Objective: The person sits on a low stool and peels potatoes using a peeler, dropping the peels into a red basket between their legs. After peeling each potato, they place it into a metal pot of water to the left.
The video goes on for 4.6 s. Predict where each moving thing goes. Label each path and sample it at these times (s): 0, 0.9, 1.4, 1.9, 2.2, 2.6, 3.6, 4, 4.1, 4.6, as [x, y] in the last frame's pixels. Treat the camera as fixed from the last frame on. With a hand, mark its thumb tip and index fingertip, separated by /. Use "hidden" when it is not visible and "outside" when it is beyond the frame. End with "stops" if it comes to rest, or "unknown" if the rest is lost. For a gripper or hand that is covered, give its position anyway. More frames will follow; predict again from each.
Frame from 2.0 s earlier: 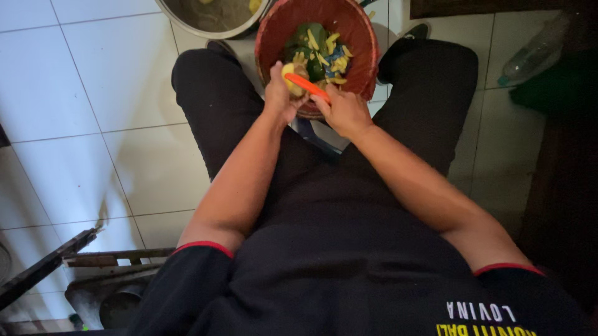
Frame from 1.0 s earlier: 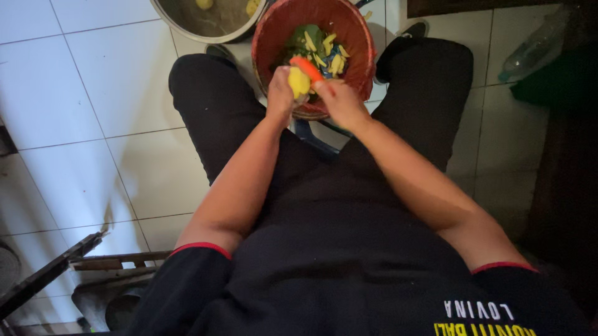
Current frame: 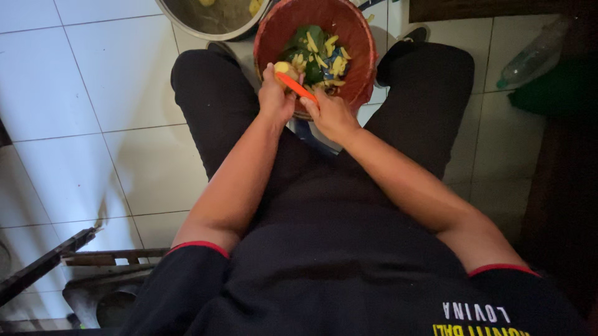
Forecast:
orange peeler: [296, 88] [326, 57] [301, 88] [344, 63] [310, 88] [337, 64] [310, 88] [324, 68] [337, 68] [316, 78]
oval potato: [285, 75] [289, 74] [290, 76] [316, 92] [297, 84] [322, 102] [298, 82] [315, 93] [319, 97] [301, 89]
left hand: [269, 65]/[284, 65] [276, 59]/[287, 64] [277, 63]/[291, 66] [311, 77]/[308, 77] [288, 67]/[298, 69] [317, 83]/[322, 85] [286, 65]/[301, 70] [306, 77]/[317, 83] [311, 78]/[321, 84] [296, 71]/[305, 76]
right hand: [304, 99]/[315, 98] [331, 78]/[338, 84] [310, 98]/[321, 97] [344, 70]/[342, 89] [319, 94]/[332, 102] [340, 72]/[346, 94] [318, 95]/[330, 104] [332, 78]/[338, 95] [343, 72]/[346, 94] [324, 87]/[330, 96]

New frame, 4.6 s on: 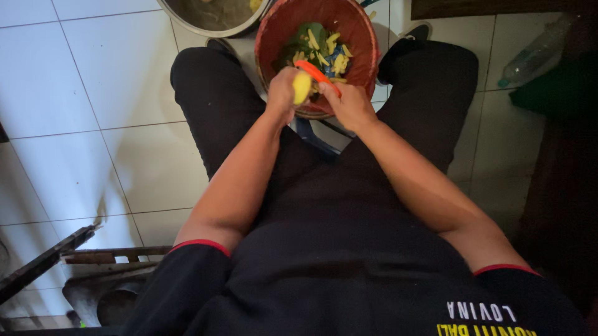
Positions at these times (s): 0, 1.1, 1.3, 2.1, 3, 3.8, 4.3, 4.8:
orange peeler: [317, 76] [333, 70] [332, 60] [353, 37] [308, 87] [312, 86] [337, 69] [321, 73]
oval potato: [301, 87] [319, 95] [307, 78] [315, 88] [295, 82] [299, 81] [324, 98] [310, 85]
left hand: [296, 68]/[306, 74] [317, 74]/[328, 89] [299, 60]/[314, 70] [327, 91]/[329, 83] [282, 64]/[299, 68] [285, 63]/[303, 70] [311, 74]/[322, 82] [301, 70]/[309, 73]
right hand: [324, 84]/[331, 94] [336, 74]/[339, 86] [337, 72]/[344, 96] [344, 83]/[364, 55] [316, 99]/[332, 98] [318, 96]/[333, 99] [341, 75]/[343, 91] [331, 86]/[335, 93]

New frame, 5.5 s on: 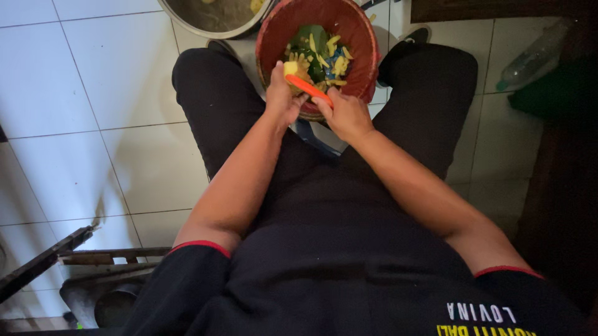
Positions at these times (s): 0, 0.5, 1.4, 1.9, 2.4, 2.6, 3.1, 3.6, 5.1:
orange peeler: [308, 90] [337, 67] [341, 62] [342, 55] [318, 82] [319, 77] [337, 61] [334, 69] [320, 80]
oval potato: [293, 77] [313, 85] [311, 82] [318, 89] [305, 82] [306, 82] [312, 81] [307, 81] [305, 83]
left hand: [278, 62]/[296, 64] [299, 68]/[313, 71] [300, 68]/[308, 71] [328, 104]/[330, 76] [320, 91]/[311, 77] [319, 96]/[311, 74] [327, 95]/[316, 67] [319, 95]/[306, 74] [320, 94]/[313, 73]
right hand: [315, 99]/[331, 100] [343, 75]/[345, 96] [349, 70]/[346, 94] [331, 89]/[332, 74] [324, 92]/[339, 99] [327, 88]/[340, 100] [344, 74]/[350, 90] [339, 79]/[350, 89] [329, 90]/[340, 98]

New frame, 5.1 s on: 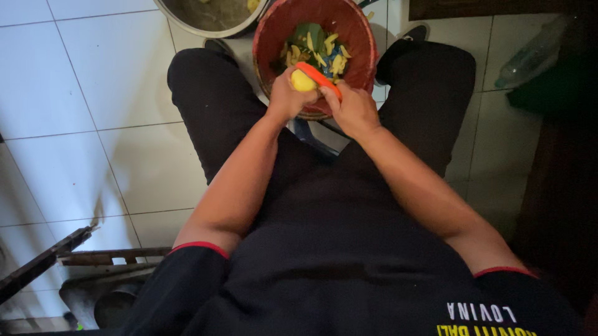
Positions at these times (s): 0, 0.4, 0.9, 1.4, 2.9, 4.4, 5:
orange peeler: [319, 77] [327, 62] [318, 76] [323, 76] [329, 90] [295, 75] [297, 65]
oval potato: [303, 80] [305, 77] [306, 81] [302, 76] outside hidden hidden
left hand: [319, 92]/[311, 70] [317, 94]/[304, 67] [314, 96]/[304, 73] [318, 87]/[308, 66] outside outside outside
right hand: [328, 87]/[339, 96] [339, 78]/[343, 95] [326, 86]/[338, 96] [332, 84]/[340, 94] [341, 98]/[337, 114] [306, 83]/[307, 107] [307, 73]/[309, 99]

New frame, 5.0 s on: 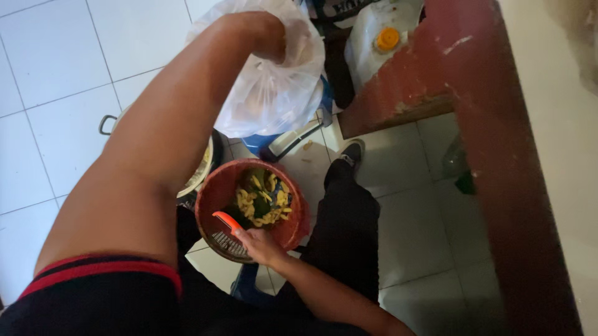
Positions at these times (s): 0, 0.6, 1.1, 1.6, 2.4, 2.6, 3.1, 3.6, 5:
orange peeler: [229, 222] [235, 217] [246, 203] [235, 234] [256, 214] [265, 206] [233, 239] [251, 214] [250, 216]
oval potato: hidden hidden [204, 78] [225, 231] [253, 238] [239, 232] [233, 226] [235, 231] [253, 225]
left hand: [262, 61]/[262, 53] [255, 62]/[252, 43] [229, 98]/[195, 67] [208, 220]/[226, 219] [238, 223]/[252, 227] [226, 221]/[244, 224] [220, 217]/[237, 217] [219, 222]/[239, 223] [248, 217]/[259, 218]
right hand: [237, 229]/[246, 247] [244, 226]/[247, 239] [256, 219]/[255, 222] [245, 246]/[258, 246] [261, 221]/[277, 228] [271, 212]/[286, 220] [238, 249]/[258, 246] [259, 226]/[271, 234] [258, 228]/[272, 227]

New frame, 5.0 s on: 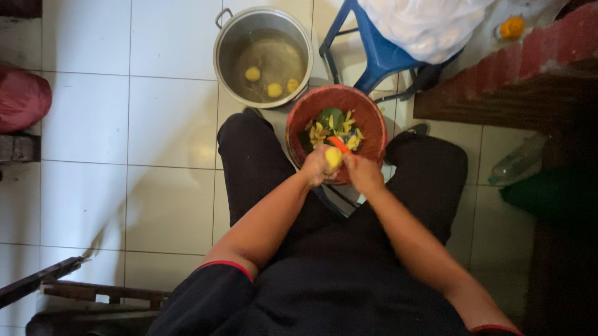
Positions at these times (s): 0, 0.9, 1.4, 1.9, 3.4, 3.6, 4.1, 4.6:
orange peeler: [339, 146] [330, 160] [346, 154] [342, 149] [345, 146] [351, 143] [333, 155] [345, 143]
oval potato: [333, 158] [320, 152] [333, 166] [333, 154] [337, 169] [330, 157] [322, 158] [331, 151]
left hand: [332, 149]/[339, 154] [309, 139]/[322, 144] [328, 148]/[337, 161] [339, 166]/[330, 151] [331, 151]/[338, 159] [325, 143]/[334, 148] [317, 144]/[327, 151] [343, 160]/[340, 148]
right hand: [347, 156]/[350, 165] [335, 169]/[348, 171] [347, 156]/[355, 171] [349, 159]/[355, 169] [352, 152]/[356, 168] [356, 153]/[357, 170] [338, 163]/[349, 174] [354, 154]/[356, 166]

